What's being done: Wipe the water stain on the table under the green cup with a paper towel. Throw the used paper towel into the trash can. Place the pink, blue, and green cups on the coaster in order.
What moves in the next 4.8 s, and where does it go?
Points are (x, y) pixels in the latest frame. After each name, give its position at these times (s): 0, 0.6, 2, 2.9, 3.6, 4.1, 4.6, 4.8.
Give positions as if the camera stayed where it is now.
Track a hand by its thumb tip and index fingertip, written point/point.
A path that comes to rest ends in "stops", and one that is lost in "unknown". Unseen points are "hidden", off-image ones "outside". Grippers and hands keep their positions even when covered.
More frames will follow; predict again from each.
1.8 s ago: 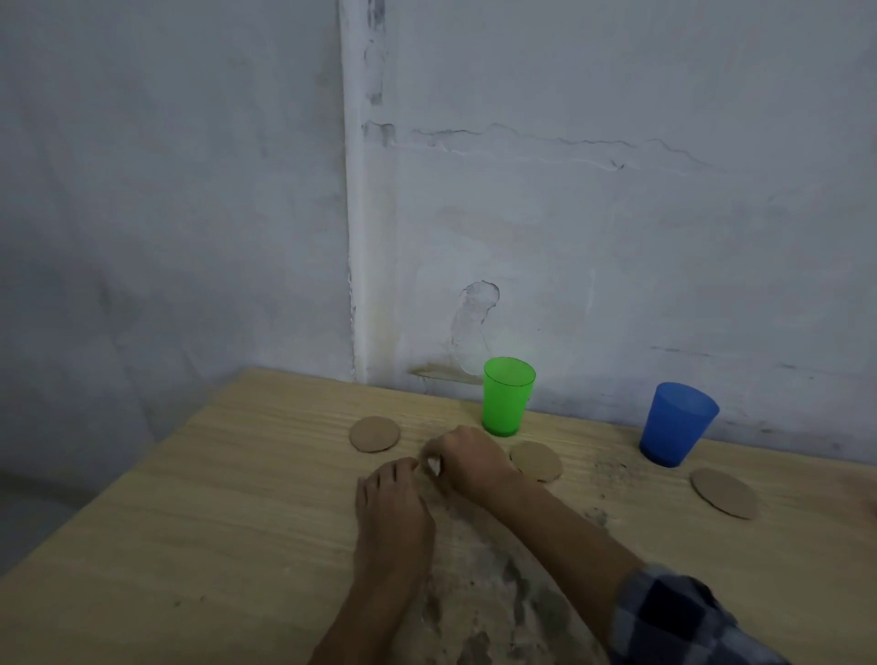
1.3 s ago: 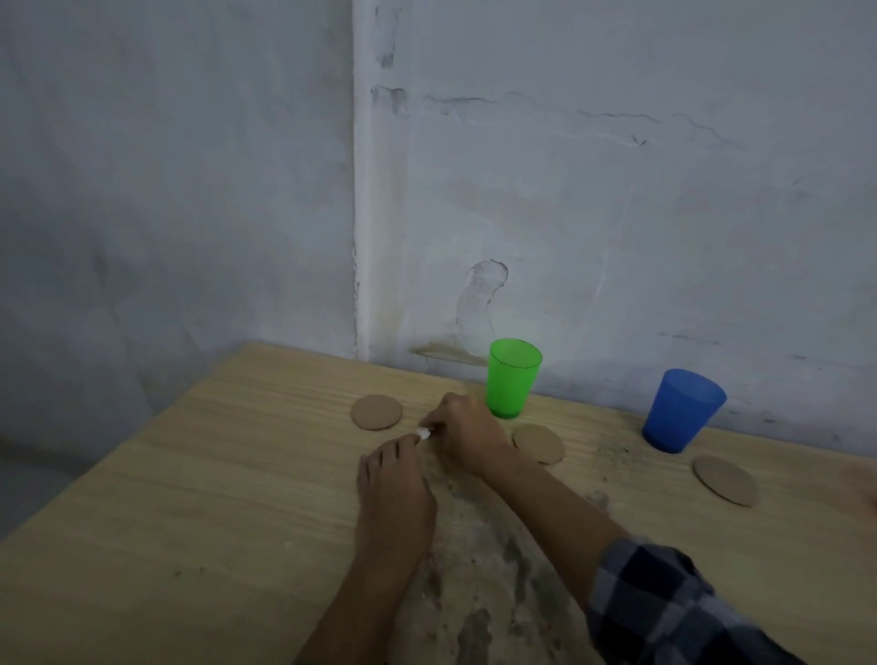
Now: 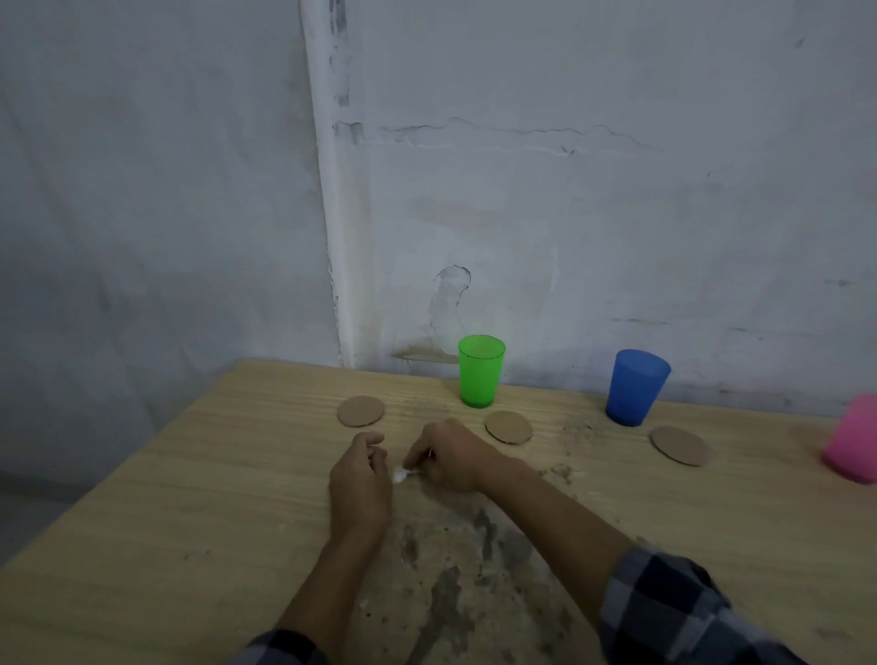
white paper towel: (401, 474) (444, 445) outside hidden hidden hidden hidden hidden
pink plastic cup: (856, 439) (856, 439) (856, 439) (856, 439) (856, 439) (856, 439) (856, 439) (874, 434)
left hand: (375, 452)/(381, 438) (410, 447)/(426, 453) outside outside outside (858, 554)/(861, 556) (839, 541)/(840, 545) (835, 537)/(837, 539)
right hand: (421, 465)/(409, 461) (446, 447)/(435, 431) outside unknown

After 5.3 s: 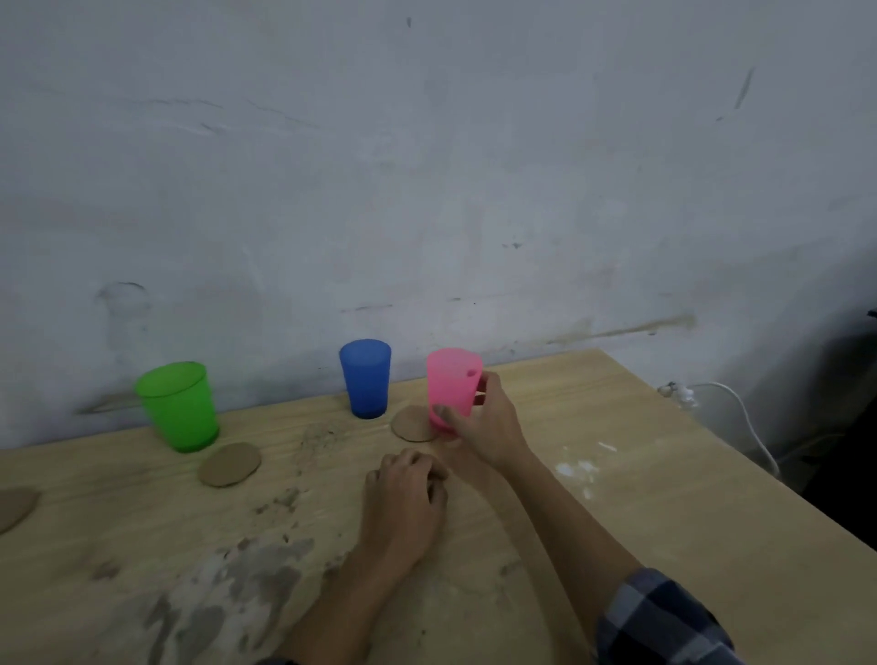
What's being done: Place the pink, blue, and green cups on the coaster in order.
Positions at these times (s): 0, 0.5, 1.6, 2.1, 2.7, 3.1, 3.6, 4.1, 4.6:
pink plastic cup: (452, 388) (417, 387) stops
blue plastic cup: (366, 378) (366, 378) (366, 378) (361, 369) (287, 406) (187, 420) (190, 428) stops
left hand: (439, 476)/(446, 471) (417, 479)/(419, 477) (334, 427)/(338, 422) (382, 391)/(343, 365) (316, 429)/(270, 399) (227, 440)/(175, 414) (231, 446)/(186, 425) (241, 460)/(188, 430) (247, 455)/(191, 431)
right hand: (434, 406)/(470, 374) (401, 410)/(431, 374) (351, 469)/(339, 458) (344, 468)/(336, 462) (352, 473)/(348, 453) (325, 479)/(316, 446) (321, 476)/(315, 445) stops

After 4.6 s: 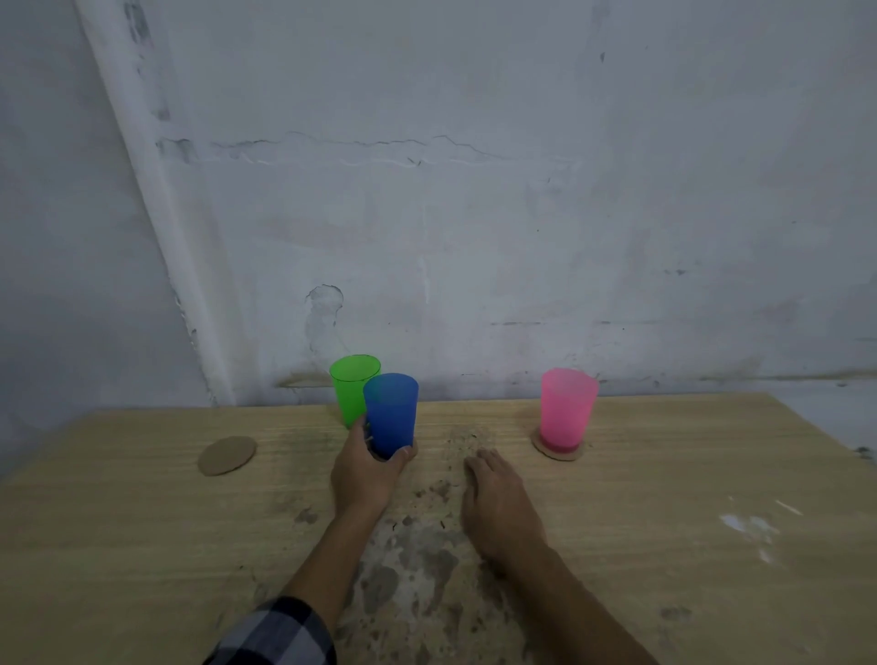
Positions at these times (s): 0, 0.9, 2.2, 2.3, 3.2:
blue plastic cup: (391, 413) (349, 423) stops
green plastic cup: (351, 387) (348, 398) (251, 403) (238, 406) (223, 421)
left hand: (417, 443)/(373, 414) (330, 502)/(337, 482) (248, 519)/(248, 494) (246, 520)/(246, 495) (242, 521)/(242, 501)
right hand: (474, 474)/(471, 444) (344, 377)/(332, 363) (208, 408)/(257, 355) (192, 412)/(243, 358) (171, 426)/(223, 371)

